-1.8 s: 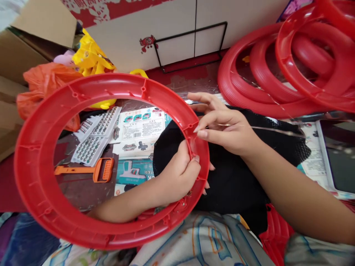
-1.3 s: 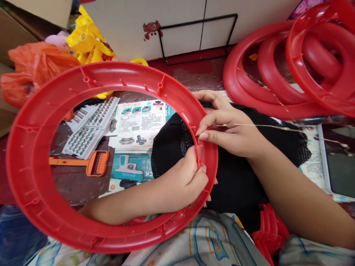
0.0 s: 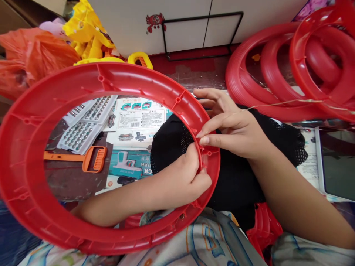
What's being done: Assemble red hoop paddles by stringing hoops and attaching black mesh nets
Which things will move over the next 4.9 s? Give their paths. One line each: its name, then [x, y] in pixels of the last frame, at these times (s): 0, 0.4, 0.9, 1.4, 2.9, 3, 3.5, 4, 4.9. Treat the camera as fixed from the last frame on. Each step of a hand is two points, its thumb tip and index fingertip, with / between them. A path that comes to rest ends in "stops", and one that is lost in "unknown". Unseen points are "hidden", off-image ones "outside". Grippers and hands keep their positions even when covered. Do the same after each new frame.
red plastic hoop half: [108, 158] [114, 163] [122, 167] [114, 167] [114, 164] [114, 165] [109, 165] [122, 155] [135, 157]
thin wire string: [261, 106] [263, 109] [265, 108] [262, 103] [253, 143] [253, 145] [254, 162] [244, 153] [246, 167]
left hand: [206, 168]/[209, 155] [207, 170]/[208, 160] [216, 154]/[212, 137] [206, 164]/[205, 154] [207, 162]/[205, 153] [206, 161]/[206, 152] [207, 165]/[206, 156] [207, 171]/[204, 166] [204, 171]/[203, 165]
right hand: [199, 144]/[200, 139] [197, 145]/[198, 142] [195, 139]/[197, 135] [194, 143]/[196, 142] [200, 145]/[201, 149] [200, 145]/[200, 147] [202, 153]/[197, 152] [203, 157]/[204, 159] [205, 145]/[204, 155]

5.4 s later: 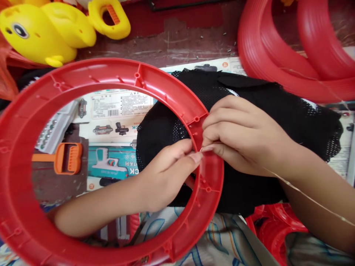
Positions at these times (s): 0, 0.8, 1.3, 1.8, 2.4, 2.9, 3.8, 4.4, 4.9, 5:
red plastic hoop half: [105, 164] [116, 164] [102, 152] [108, 157] [116, 162] [120, 160] [115, 157] [109, 161] [112, 162] [112, 164]
thin wire string: [280, 178] [276, 184] [278, 179] [278, 182] [275, 182] [272, 182] [274, 179] [270, 180] [275, 178] [275, 177]
left hand: [206, 150]/[209, 160] [204, 168]/[205, 147] [202, 177]/[214, 153] [198, 168]/[204, 158] [202, 170]/[207, 154] [203, 171]/[206, 153] [203, 177]/[207, 160] [206, 172]/[203, 162] [203, 168]/[208, 156] [202, 166]/[211, 153]
right hand: [204, 141]/[207, 148] [205, 144]/[203, 148] [206, 148]/[203, 153] [208, 148]/[202, 151] [209, 145]/[200, 150] [208, 146]/[200, 152] [204, 149]/[205, 157] [202, 151]/[201, 154] [202, 148]/[201, 151] [203, 148]/[200, 152]

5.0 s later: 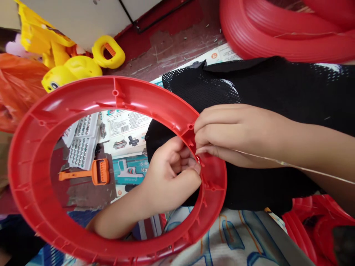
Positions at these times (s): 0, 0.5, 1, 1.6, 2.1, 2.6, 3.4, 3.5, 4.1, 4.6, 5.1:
red plastic hoop half: [118, 171] [113, 178] [122, 179] [92, 179] [87, 173] [100, 176] [50, 161] [50, 161] [93, 192] [93, 187] [102, 190]
thin wire string: [282, 163] [284, 160] [287, 159] [286, 162] [293, 153] [309, 135] hidden hidden hidden hidden [298, 97]
left hand: [203, 163]/[207, 149] [206, 163]/[203, 143] [203, 162]/[190, 128] [209, 155]/[191, 124] [204, 173]/[196, 127] [222, 176]/[189, 121] [223, 163]/[213, 119] [222, 161]/[213, 119] [218, 166]/[201, 125] [230, 194]/[224, 148] [220, 163]/[205, 135]
right hand: [198, 145]/[200, 149] [199, 144]/[199, 148] [199, 145]/[200, 148] [200, 145]/[199, 148] [200, 145]/[200, 151] [203, 141]/[201, 140] [201, 155]/[197, 152] [199, 155]/[196, 152] [195, 154]/[195, 147] [200, 158]/[202, 160] [196, 155]/[197, 153]

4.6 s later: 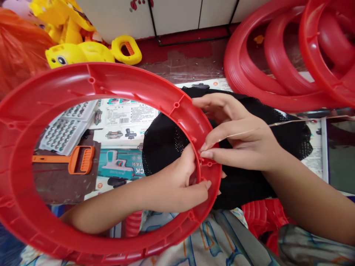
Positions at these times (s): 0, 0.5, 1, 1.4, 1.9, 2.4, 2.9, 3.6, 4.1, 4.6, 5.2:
red plastic hoop half: [104, 163] [111, 168] [110, 166] [118, 167] [111, 168] [115, 168] [108, 170] [120, 172] [118, 173] [106, 174] [102, 170]
thin wire string: [272, 125] [265, 124] [262, 125] [264, 123] [267, 126] [268, 132] [265, 133] [247, 104] [245, 97] [251, 163] [242, 166]
left hand: [217, 185]/[216, 151] [211, 162]/[204, 139] [207, 180]/[210, 154] [218, 178]/[214, 152] [207, 175]/[207, 146] [224, 179]/[215, 156] [205, 170]/[205, 147] [222, 187]/[219, 159] [209, 162]/[207, 150] [206, 160]/[204, 149] [206, 155]/[204, 143]
right hand: [202, 153]/[204, 154] [198, 151]/[199, 150] [200, 155]/[201, 156] [201, 153]/[201, 154] [203, 151]/[203, 149] [200, 150]/[201, 149] [196, 154]/[199, 151] [203, 148]/[203, 149] [200, 146]/[200, 148] [207, 156]/[205, 158] [202, 153]/[197, 152]

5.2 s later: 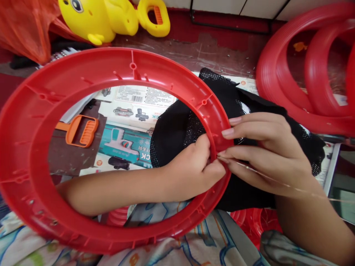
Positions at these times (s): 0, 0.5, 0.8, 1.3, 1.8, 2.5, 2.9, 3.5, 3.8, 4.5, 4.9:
red plastic hoop half: [113, 151] [121, 148] [123, 151] [128, 150] [135, 149] [110, 142] [111, 146] [128, 159] [138, 157] [140, 156] [139, 159]
thin wire string: [277, 182] [297, 146] [297, 140] [301, 138] [302, 134] [264, 208] [278, 208] [296, 208] [287, 185] [312, 157] [311, 118]
left hand: [224, 158]/[223, 145] [225, 169]/[225, 154] [223, 166]/[224, 151] [222, 170]/[221, 152] [224, 185]/[224, 156] [225, 177]/[222, 143] [223, 175]/[220, 144] [218, 176]/[217, 141] [217, 177]/[214, 147] [215, 186]/[216, 157] [222, 195]/[223, 163]
right hand: [224, 156]/[224, 154] [224, 149]/[225, 153] [223, 148]/[223, 152] [225, 149]/[226, 153] [229, 147]/[227, 152] [235, 168]/[236, 178] unknown

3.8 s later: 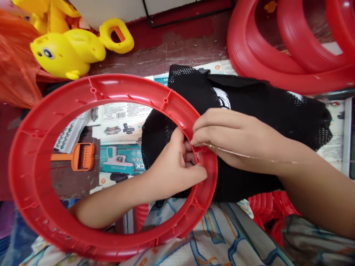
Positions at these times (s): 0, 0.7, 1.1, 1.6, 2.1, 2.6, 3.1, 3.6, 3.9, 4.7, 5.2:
red plastic hoop half: [113, 168] [111, 166] [113, 169] [99, 170] [89, 178] [97, 172] [109, 175] [114, 177] [106, 176] [114, 173] [119, 172]
thin wire string: [266, 160] [282, 124] [265, 82] [316, 85] [315, 86] [319, 79] [308, 90] [301, 94] [299, 102] [289, 187] [265, 146]
left hand: [206, 169]/[195, 139] [206, 178]/[200, 149] [214, 185]/[210, 152] [237, 197]/[222, 142] [211, 155]/[211, 148] [221, 183]/[224, 177] [223, 183]/[223, 177] [226, 162]/[221, 147] [215, 159]/[210, 141] [206, 176]/[208, 154] [212, 158]/[205, 135]
right hand: [204, 137]/[194, 146] [199, 131]/[198, 135] [198, 134]/[193, 137] [210, 135]/[208, 132] [205, 144]/[203, 143] [211, 151]/[210, 149] [208, 140]/[208, 143] [206, 139]/[206, 144] [204, 140]/[203, 143] [202, 155]/[205, 157] [199, 150]/[199, 155]

